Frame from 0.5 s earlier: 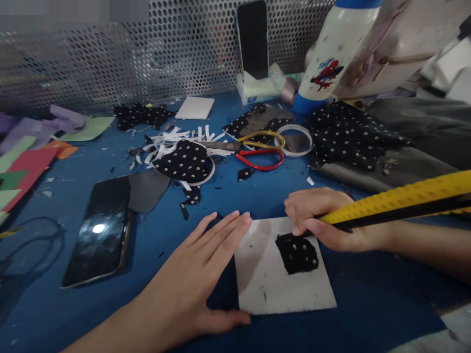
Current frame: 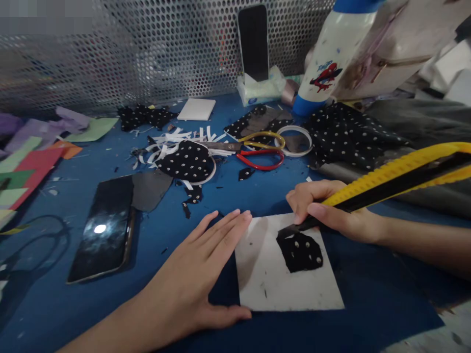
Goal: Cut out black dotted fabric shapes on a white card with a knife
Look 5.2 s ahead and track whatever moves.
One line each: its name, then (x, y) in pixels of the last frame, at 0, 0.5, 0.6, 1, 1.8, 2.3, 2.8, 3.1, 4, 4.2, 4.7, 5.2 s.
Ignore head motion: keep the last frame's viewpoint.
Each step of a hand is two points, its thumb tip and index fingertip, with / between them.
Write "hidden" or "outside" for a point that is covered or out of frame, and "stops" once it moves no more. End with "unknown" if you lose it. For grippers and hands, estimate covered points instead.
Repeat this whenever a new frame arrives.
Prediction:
yellow and black utility knife: (383, 184) (377, 183) (373, 184) (365, 189) (379, 188) (370, 190) (373, 209) (377, 174) (388, 204) (381, 173) (388, 182) (381, 190)
right hand: (305, 207)/(305, 223) (301, 206)/(299, 222) (300, 209)/(300, 225) (295, 215)/(302, 229) (311, 208)/(305, 223) (300, 212)/(300, 226) (300, 224)/(309, 238) (315, 190)/(313, 214) (307, 220)/(315, 237) (302, 199)/(306, 222) (309, 213)/(307, 229) (309, 215)/(311, 231)

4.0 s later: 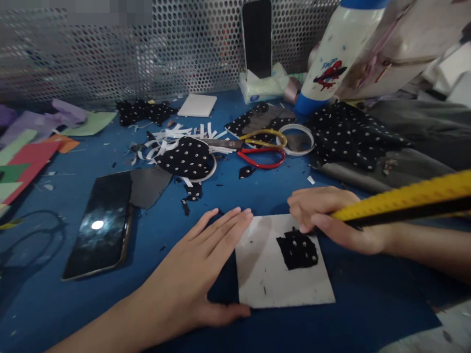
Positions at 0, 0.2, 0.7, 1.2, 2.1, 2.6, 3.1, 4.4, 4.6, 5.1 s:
yellow and black utility knife: (394, 204) (386, 172) (393, 182) (387, 190) (400, 192) (396, 211) (392, 191) (389, 189) (389, 183) (381, 185)
right hand: (310, 219)/(317, 237) (305, 198)/(307, 221) (312, 212)/(309, 229) (312, 214)/(312, 231) (327, 211)/(318, 227) (313, 224)/(319, 240) (316, 214)/(307, 227) (314, 213)/(315, 229) (319, 203)/(316, 226) (317, 210)/(309, 226)

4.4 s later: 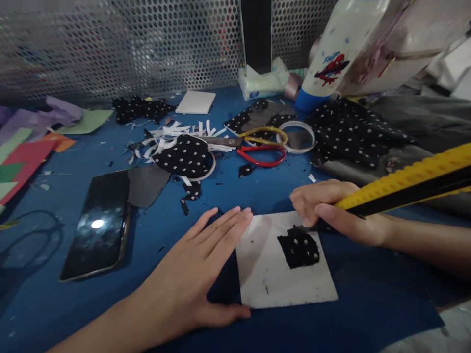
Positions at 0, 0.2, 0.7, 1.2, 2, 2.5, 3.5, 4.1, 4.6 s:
yellow and black utility knife: (394, 187) (394, 181) (382, 183) (369, 191) (426, 196) (428, 224) (316, 164) (299, 180) (299, 180)
white card with black dotted fabric patch: (284, 260) (284, 260) (286, 261) (286, 263) (274, 258) (262, 257) (271, 265) stops
scissors with red and yellow handles: (246, 144) (246, 144) (246, 144) (246, 144) (246, 144) (246, 144) (246, 144) (242, 147) (232, 126)
rounded black polka-dot fabric piece: (185, 157) (185, 157) (185, 157) (185, 157) (185, 157) (185, 157) (185, 157) (187, 158) (200, 138)
left hand: (246, 310)/(254, 217) (245, 311)/(254, 218) (246, 314)/(252, 217) (245, 317)/(253, 219) (246, 307)/(238, 211) (198, 220)/(218, 204) (187, 156)/(189, 140) (201, 136)/(200, 127) (187, 103)/(186, 99)
right hand: (316, 212)/(317, 229) (322, 203)/(318, 225) (320, 210)/(311, 225) (319, 225)/(315, 237) (310, 229)/(305, 233) (304, 240)/(298, 235) (320, 198)/(330, 200) (254, 144)/(253, 138) unknown

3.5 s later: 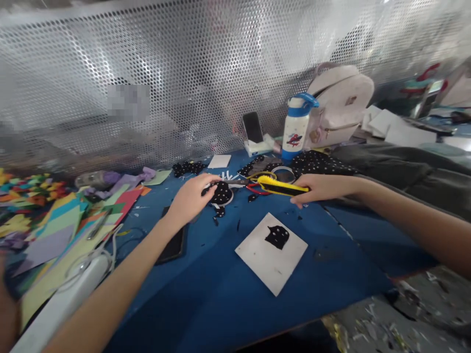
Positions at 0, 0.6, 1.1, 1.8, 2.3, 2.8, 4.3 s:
yellow and black utility knife: (283, 186) (284, 198) stops
scissors with red and yellow handles: (249, 182) (249, 183) (242, 173) (231, 156) (237, 138) (235, 143) (238, 142)
rounded black polka-dot fabric piece: (221, 193) (216, 193) (225, 180) (225, 174) (227, 175) (233, 177) (231, 179)
left hand: (222, 188)/(222, 181) (225, 179)/(225, 175) (220, 165)/(219, 163) (224, 159)/(223, 155) (223, 160)/(221, 156) unknown
right hand: (291, 204)/(303, 208) (256, 181)/(256, 178) unknown

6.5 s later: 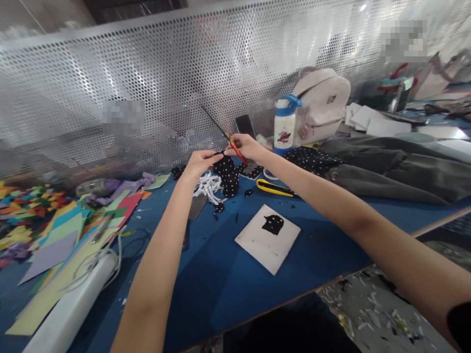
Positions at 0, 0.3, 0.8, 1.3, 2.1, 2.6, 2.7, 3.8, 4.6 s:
scissors with red and yellow handles: (229, 140) (231, 139) (231, 141) (242, 122) (238, 135) (239, 129) (241, 127) (249, 153) (248, 152)
rounded black polka-dot fabric piece: (227, 175) (218, 173) (215, 176) (216, 182) (232, 175) (225, 176) (223, 177) stops
right hand: (223, 147)/(226, 149) (222, 148)/(226, 150) (223, 147)/(222, 147) (229, 134)/(233, 139) (227, 145)/(227, 146) (225, 139)/(234, 145) (231, 136)/(239, 141) (249, 167)/(261, 159) (248, 167)/(253, 156)

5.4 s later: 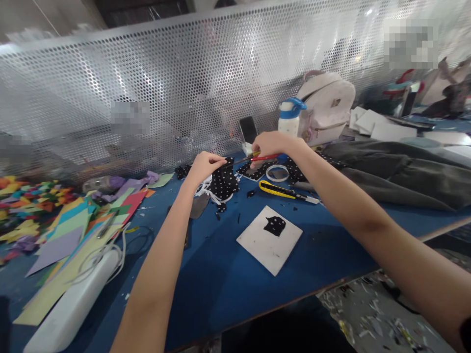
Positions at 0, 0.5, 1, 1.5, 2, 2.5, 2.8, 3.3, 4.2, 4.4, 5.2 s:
scissors with red and yellow handles: (250, 157) (250, 157) (250, 157) (248, 162) (250, 159) (250, 146) (251, 150) (248, 158) stops
right hand: (252, 169)/(256, 159) (251, 169)/(256, 159) (252, 168)/(257, 159) (250, 172)/(254, 162) (251, 170)/(258, 160) (249, 157)/(257, 147) (251, 159)/(257, 147) (249, 170)/(256, 158) (248, 166)/(250, 154) (248, 167)/(251, 155) (248, 168)/(255, 156)

